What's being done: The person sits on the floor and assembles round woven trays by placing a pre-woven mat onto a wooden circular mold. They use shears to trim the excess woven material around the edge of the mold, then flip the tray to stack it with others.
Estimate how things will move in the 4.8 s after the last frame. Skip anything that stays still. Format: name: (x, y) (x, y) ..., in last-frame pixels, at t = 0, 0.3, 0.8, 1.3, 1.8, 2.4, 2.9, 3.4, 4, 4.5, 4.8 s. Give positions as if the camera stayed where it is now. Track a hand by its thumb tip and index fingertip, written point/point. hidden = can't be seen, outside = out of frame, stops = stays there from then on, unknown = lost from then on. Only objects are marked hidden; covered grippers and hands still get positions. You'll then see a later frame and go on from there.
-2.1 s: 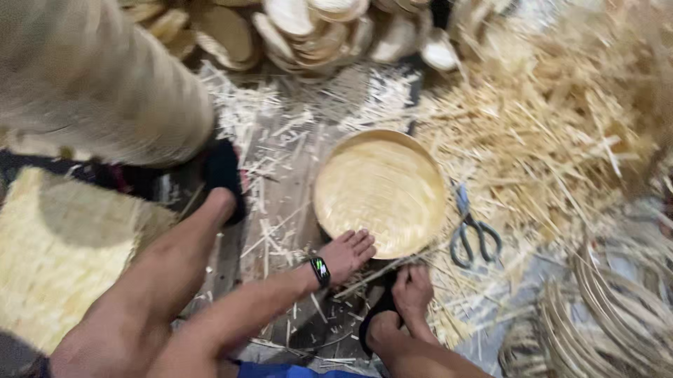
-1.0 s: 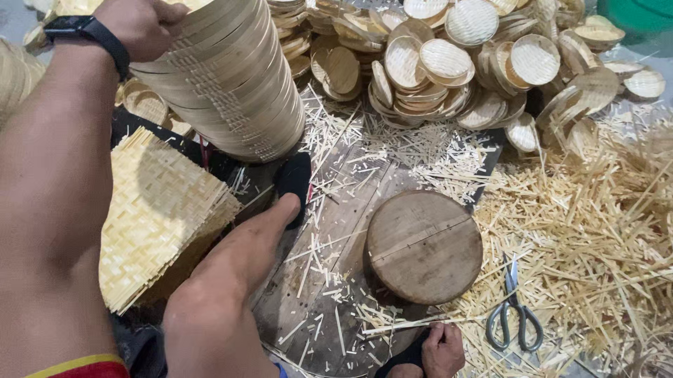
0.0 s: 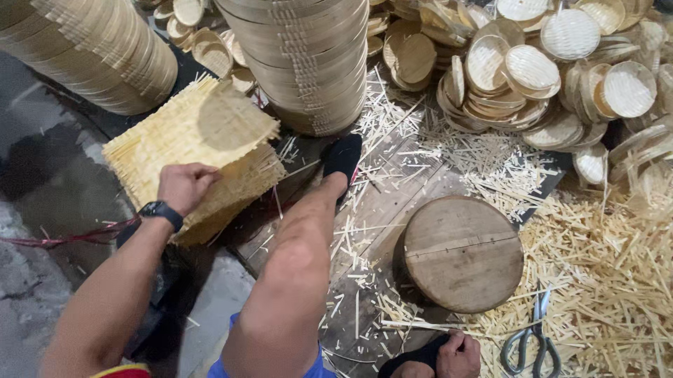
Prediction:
woven bamboo mat: (189, 142) (211, 148) (469, 275) (462, 271) (487, 274) (460, 266) (450, 265) (432, 257) (482, 270) stops
thin bamboo hoop: hidden hidden hidden hidden hidden hidden hidden outside outside (504, 299) (504, 305)
left hand: (212, 174)/(213, 170) (216, 161)/(220, 157) (425, 314)/(429, 303) (407, 236)/(400, 230) (430, 266)/(432, 259) (407, 239)/(398, 231) (408, 237)/(401, 230) (394, 234)/(384, 223) (570, 245)/(573, 251) (514, 252)/(513, 276) (552, 236)/(548, 287)
right hand: (457, 332)/(452, 330) (460, 329)/(457, 333) (519, 340)/(508, 328) (508, 316)/(524, 318) (446, 293)/(467, 280) (440, 290)/(464, 271) outside outside outside (558, 271)/(561, 258) (557, 257)/(565, 249)

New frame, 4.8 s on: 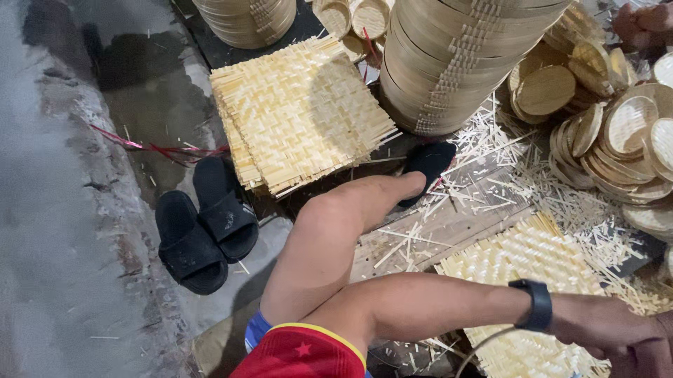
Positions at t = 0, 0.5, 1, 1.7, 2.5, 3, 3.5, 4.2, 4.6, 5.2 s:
woven bamboo mat: (526, 289) (526, 289) (526, 289) (526, 289) (526, 289) (526, 289) (526, 289) (526, 289) (526, 289) (539, 325)
thin bamboo hoop: (552, 357) (591, 377) outside (617, 377) (611, 340) (534, 321) (526, 322) (519, 321) (515, 319) (543, 328)
left hand: (664, 312)/(629, 358) (660, 326)/(618, 354) (600, 265)/(590, 289) (585, 253)/(565, 260) (529, 233)/(524, 250) (483, 256)/(478, 255) (477, 269)/(476, 261) (465, 270)/(462, 262) (466, 267)/(463, 258) (561, 297)/(568, 281)
right hand: (619, 333)/(630, 328) (643, 352)/(656, 353) outside outside outside outside/(595, 374) outside outside outside (466, 325)/(505, 317)

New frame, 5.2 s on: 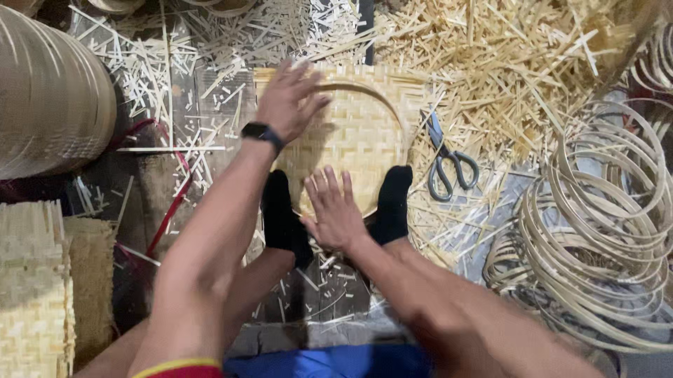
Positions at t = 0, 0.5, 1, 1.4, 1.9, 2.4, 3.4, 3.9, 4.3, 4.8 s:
woven bamboo mat: (339, 147) (333, 146) (336, 147) (334, 150) (332, 159) (342, 159) (337, 155) (334, 167) (336, 178) (333, 163)
thin bamboo hoop: (339, 150) (333, 146) (336, 148) (334, 151) (332, 161) (342, 162) (337, 153) (334, 167) (336, 178) (333, 163)
round wooden mold: hidden hidden hidden hidden hidden hidden (335, 152) (332, 166) (335, 177) (331, 165)
left hand: (325, 104)/(316, 80) (338, 75)/(336, 76) (336, 70)/(324, 88) (307, 69)/(295, 89) (266, 111)/(265, 116) (242, 131)/(242, 143) (253, 124)/(267, 131) (317, 178)/(278, 142) (319, 183)/(287, 149) (373, 170)/(352, 123)
right hand: (308, 214)/(317, 173) (339, 117)/(344, 88) (381, 77)/(381, 88) (380, 93)/(378, 114) (410, 114)/(403, 118) (469, 163)/(471, 171) (406, 149)/(400, 146) (351, 159)/(360, 120) (356, 167)/(365, 132) (438, 194)/(453, 178)

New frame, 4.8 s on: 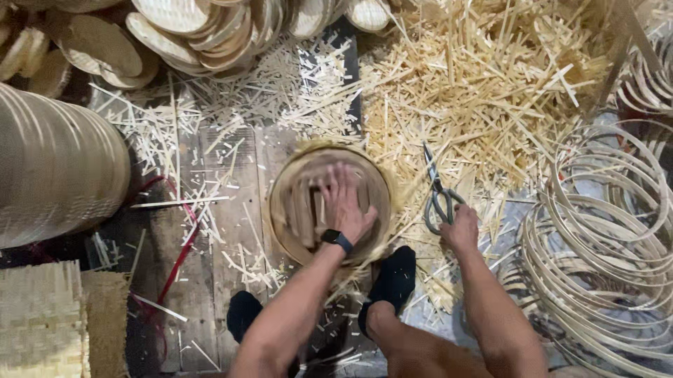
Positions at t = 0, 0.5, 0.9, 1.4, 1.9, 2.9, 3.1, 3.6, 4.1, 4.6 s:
metal shears: (439, 191) (428, 212) (406, 197) (414, 197) (411, 194) (412, 192) (398, 188) (389, 186) (426, 190) (410, 212)
left hand: (372, 207)/(347, 165) (361, 219)/(361, 179) (359, 227)/(366, 187) (347, 243)/(371, 209) (358, 247)/(355, 205) (344, 258)/(353, 212) (339, 262)/(353, 218) (325, 268)/(346, 230) (353, 223)/(333, 198) (366, 214)/(329, 176)
right hand: (444, 223)/(458, 206) (421, 225)/(434, 222) (411, 210)/(424, 202) (417, 208)/(431, 209) (416, 205)/(431, 203) (419, 205)/(433, 203) (405, 200)/(422, 191) (398, 197)/(417, 184) (425, 203)/(438, 194) (414, 219)/(424, 221)

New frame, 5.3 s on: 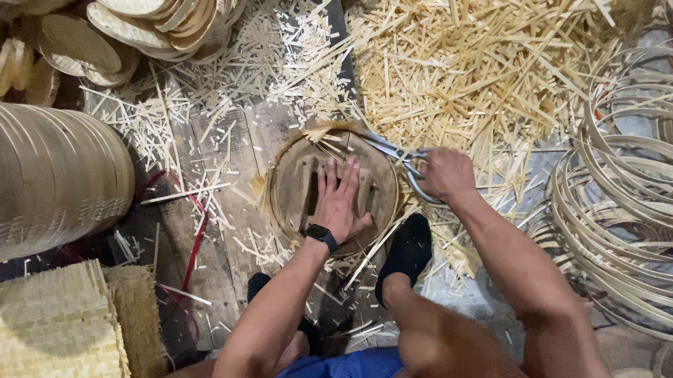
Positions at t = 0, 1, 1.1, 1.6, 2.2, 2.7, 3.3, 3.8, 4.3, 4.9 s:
metal shears: (405, 159) (412, 180) (409, 181) (408, 166) (388, 148) (389, 144) (414, 156) (414, 155) (411, 156) (407, 137)
left hand: (367, 218)/(355, 163) (370, 187)/(323, 173) (371, 183)/(323, 172) (377, 187)/(327, 168) (377, 203)/(339, 169) (370, 220)/(348, 173) (349, 221)/(358, 187) (340, 229)/(356, 195) (329, 231)/(350, 212) (331, 229)/(352, 212)
right hand: (420, 170)/(436, 169) (418, 195)/(436, 184) (415, 195)/(431, 186) (413, 182)/(438, 169) (400, 163)/(419, 157) (405, 158)/(420, 142) (417, 167)/(439, 162) (427, 163)/(440, 159) (418, 168)/(435, 159) (415, 152)/(434, 150)

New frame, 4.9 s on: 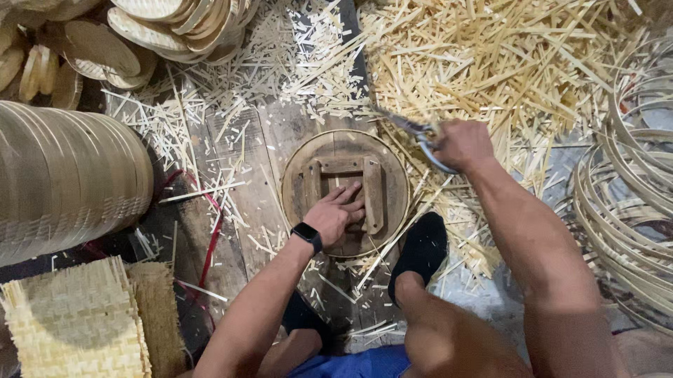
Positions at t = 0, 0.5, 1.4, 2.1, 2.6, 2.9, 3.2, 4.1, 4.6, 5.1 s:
woven bamboo mat: hidden hidden hidden hidden hidden hidden hidden (358, 143) (279, 118) (315, 155)
thin bamboo hoop: (346, 193) (343, 194) (340, 195) (339, 192) (349, 186) (351, 178) (350, 158) (367, 150) (279, 118) (315, 155)
round wooden mold: (346, 193) (343, 194) (340, 195) (339, 192) (349, 186) (351, 178) (350, 158) (373, 158) (408, 201) hidden
metal shears: (421, 134) (418, 172) (470, 149) stops
left hand: (343, 227)/(364, 211) (347, 232)/(362, 212) (385, 147)/(376, 139) (298, 149)/(291, 144) (291, 185)/(287, 185) (292, 179)/(287, 179) (325, 216)/(319, 214) (321, 205)/(310, 173) (187, 143)/(203, 143) (239, 124)/(238, 142)
right hand: (429, 150)/(449, 148) (426, 186)/(445, 183) (404, 192)/(404, 196) (394, 205)/(401, 201) (402, 200)/(407, 196) (406, 185)/(410, 184) (402, 190)/(400, 190) (377, 162)/(372, 142) (457, 192)/(422, 174) (406, 207)/(398, 204)

